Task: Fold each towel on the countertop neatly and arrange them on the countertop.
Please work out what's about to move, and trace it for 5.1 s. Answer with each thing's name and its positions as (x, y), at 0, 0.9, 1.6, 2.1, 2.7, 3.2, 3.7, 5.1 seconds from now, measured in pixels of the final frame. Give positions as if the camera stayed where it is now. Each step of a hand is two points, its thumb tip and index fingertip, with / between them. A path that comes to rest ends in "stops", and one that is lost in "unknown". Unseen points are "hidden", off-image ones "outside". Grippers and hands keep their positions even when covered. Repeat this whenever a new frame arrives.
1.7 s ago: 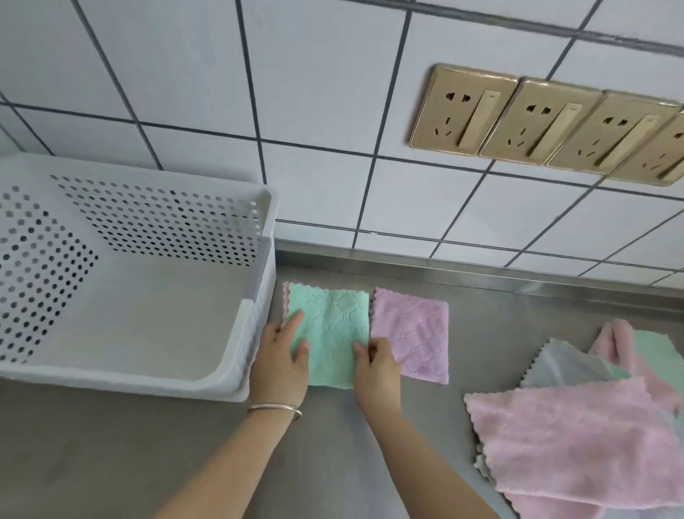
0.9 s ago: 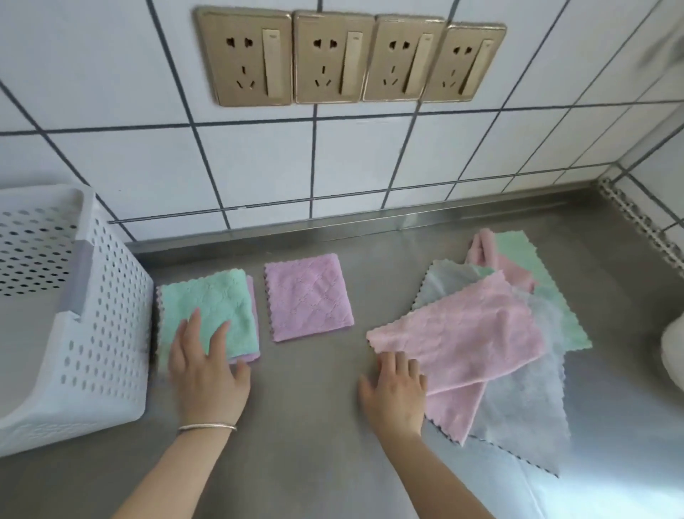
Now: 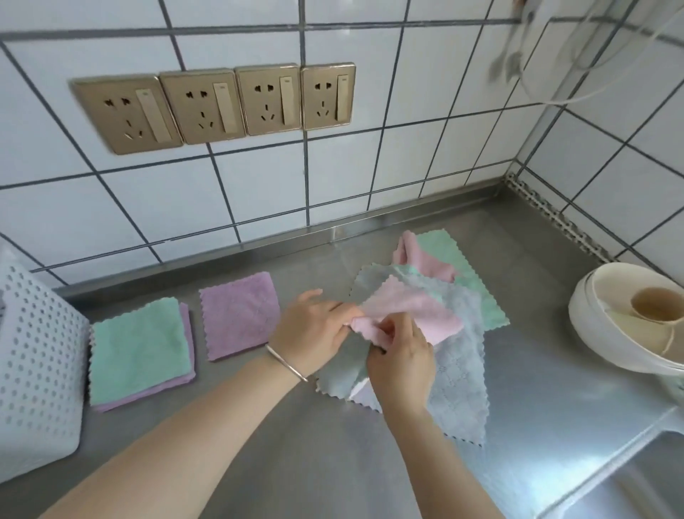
green and pink towel: (404, 314) (88, 356) outside (217, 514) (221, 500) (217, 500) (212, 510) outside
left hand: (340, 321)/(355, 322) outside outside (103, 518)/(111, 502) (111, 494)/(106, 495) outside/(217, 478) outside/(219, 465) (128, 509)/outside
right hand: (384, 349)/(383, 336) (253, 286)/(253, 281) outside (293, 446)/(298, 453) (289, 426)/(300, 425) (303, 496)/(326, 476) (301, 513)/outside outside/(179, 494)

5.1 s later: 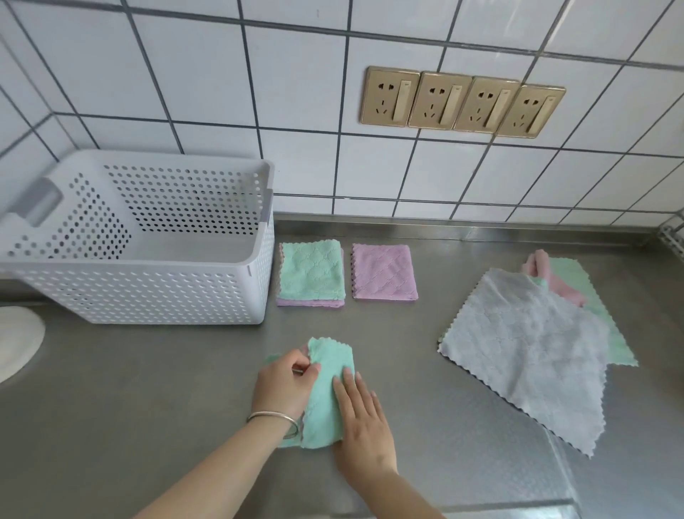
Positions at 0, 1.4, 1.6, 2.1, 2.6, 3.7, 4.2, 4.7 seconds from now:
green and pink towel: (323, 394) (305, 393) (302, 393) (329, 355) (383, 260) (385, 268) stops
grey and purple towel: (531, 351) (531, 351) (531, 351) (531, 351) (531, 351) (531, 351) (525, 347) (536, 320)
left hand: (317, 364)/(312, 373) (296, 397)/(280, 379) (292, 404)/(273, 380) (308, 359)/(296, 361) (368, 262)/(359, 244) (437, 388)/(448, 363) (439, 367)/(445, 363) (481, 301)/(485, 301)
right hand: (340, 459)/(336, 376) (315, 408)/(324, 378) (314, 398)/(322, 356) (361, 362)/(368, 341) (411, 261)/(423, 252) (483, 378)/(477, 376) (473, 372)/(482, 377) (573, 380)/(563, 358)

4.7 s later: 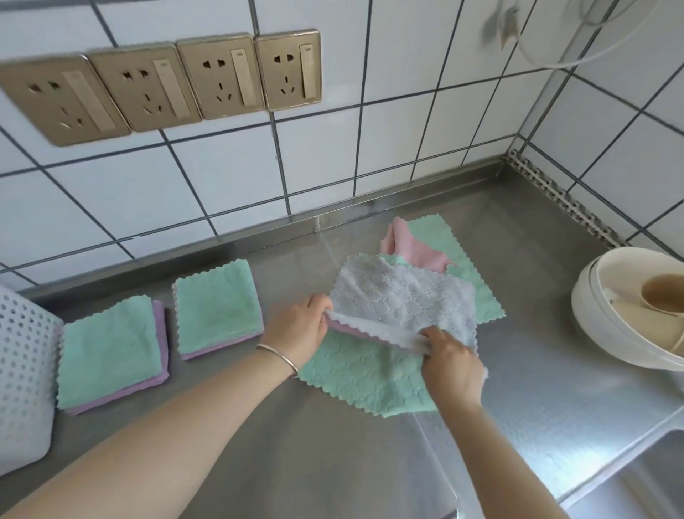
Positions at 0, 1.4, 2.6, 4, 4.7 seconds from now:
grey and purple towel: (401, 305) (89, 494) outside outside outside
left hand: (317, 321)/(321, 319) outside outside (179, 492)/outside outside
right hand: (439, 371)/(424, 350) (214, 491)/(231, 509) (277, 448)/(276, 468) outside outside

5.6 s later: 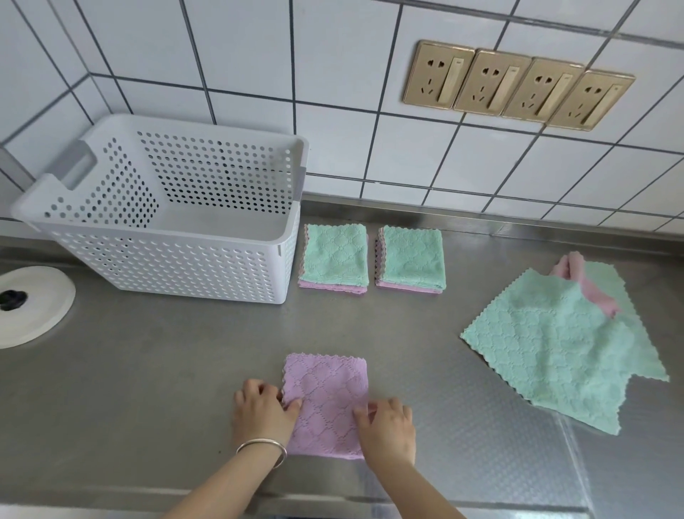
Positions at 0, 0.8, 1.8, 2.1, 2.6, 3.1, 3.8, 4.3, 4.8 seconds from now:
grey and purple towel: (325, 406) (342, 247) (337, 252) stops
green and pink towel: (554, 345) (554, 345) (554, 345) (556, 343) (592, 341) (444, 308) (376, 359) (375, 423) (378, 404)
left hand: (300, 397)/(281, 399) (331, 259)/(322, 237) (431, 326)/(440, 287) (475, 374)/(499, 346) (556, 338)/(557, 335) (423, 246)/(426, 245) (285, 393)/(324, 405) (294, 421)/(281, 417) (316, 355)/(323, 355)
right hand: (360, 399)/(370, 398) (371, 250)/(372, 256) (470, 373)/(483, 355) (521, 367)/(508, 367) (582, 336)/(576, 332) (581, 309)/(562, 303) (460, 400)/(453, 405) (444, 425)/(452, 434) (461, 388)/(457, 398)

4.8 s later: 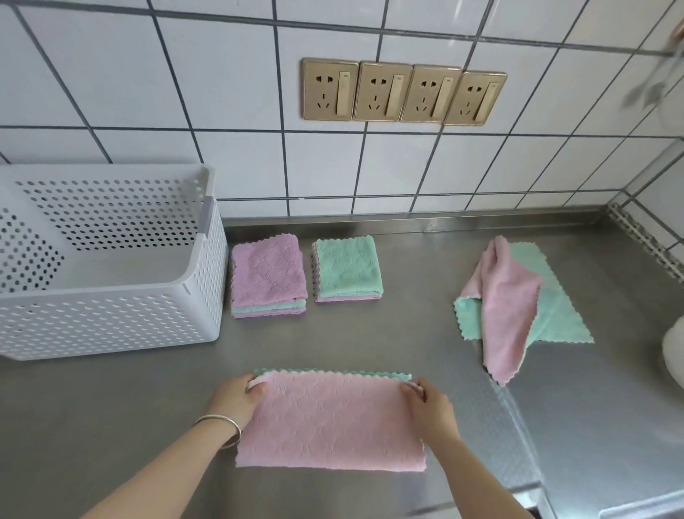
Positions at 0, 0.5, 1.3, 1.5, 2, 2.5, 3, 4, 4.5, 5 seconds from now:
green and pink towel: (332, 421) (333, 417) (332, 418) (322, 415) (299, 412) (287, 418) (287, 417) (348, 252) stops
left hand: (259, 384)/(268, 382) (264, 379)/(262, 372) (350, 470)/(355, 412) (386, 415)/(365, 392) (280, 388)/(281, 400) (252, 405)/(250, 385) (246, 406)/(242, 397) (328, 262)/(325, 242) (325, 277)/(321, 262) (393, 327)/(399, 298)
right hand: (407, 386)/(405, 398) (406, 374)/(409, 379) (410, 449)/(410, 450) (396, 442)/(403, 434) (320, 483)/(317, 406) (295, 484)/(294, 424) (278, 486)/(295, 407) (374, 261)/(378, 263) (372, 267)/(381, 268) (506, 366)/(521, 376)

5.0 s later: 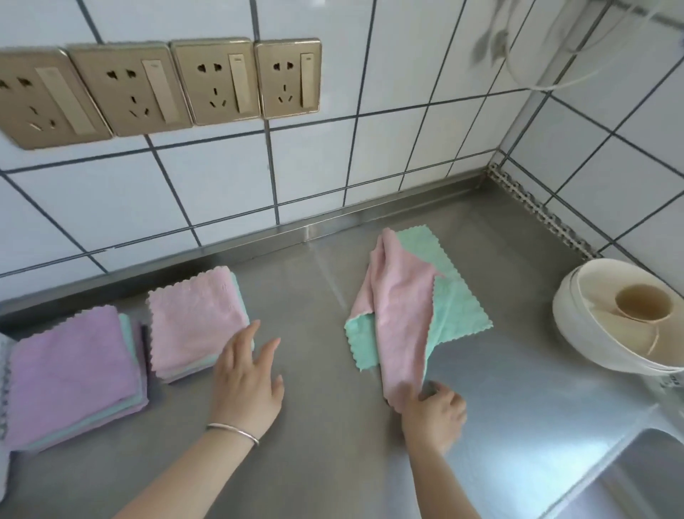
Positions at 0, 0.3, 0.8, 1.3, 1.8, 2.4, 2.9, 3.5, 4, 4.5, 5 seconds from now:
green and pink towel: (400, 312) (401, 304) (426, 347) (291, 494) (115, 462) (172, 492) outside outside (216, 515) (218, 506) (212, 512)
left hand: (270, 388)/(270, 349) (342, 373)/(356, 347) (439, 333)/(420, 304) (280, 490)/(255, 441) outside unknown
right hand: (411, 388)/(429, 391) (436, 349)/(431, 351) (430, 305)/(422, 309) (248, 442)/(237, 475) (137, 438)/(128, 447) outside outside (289, 458)/(291, 456) (287, 438)/(291, 445) (285, 433)/(299, 422) (305, 509)/(316, 496)

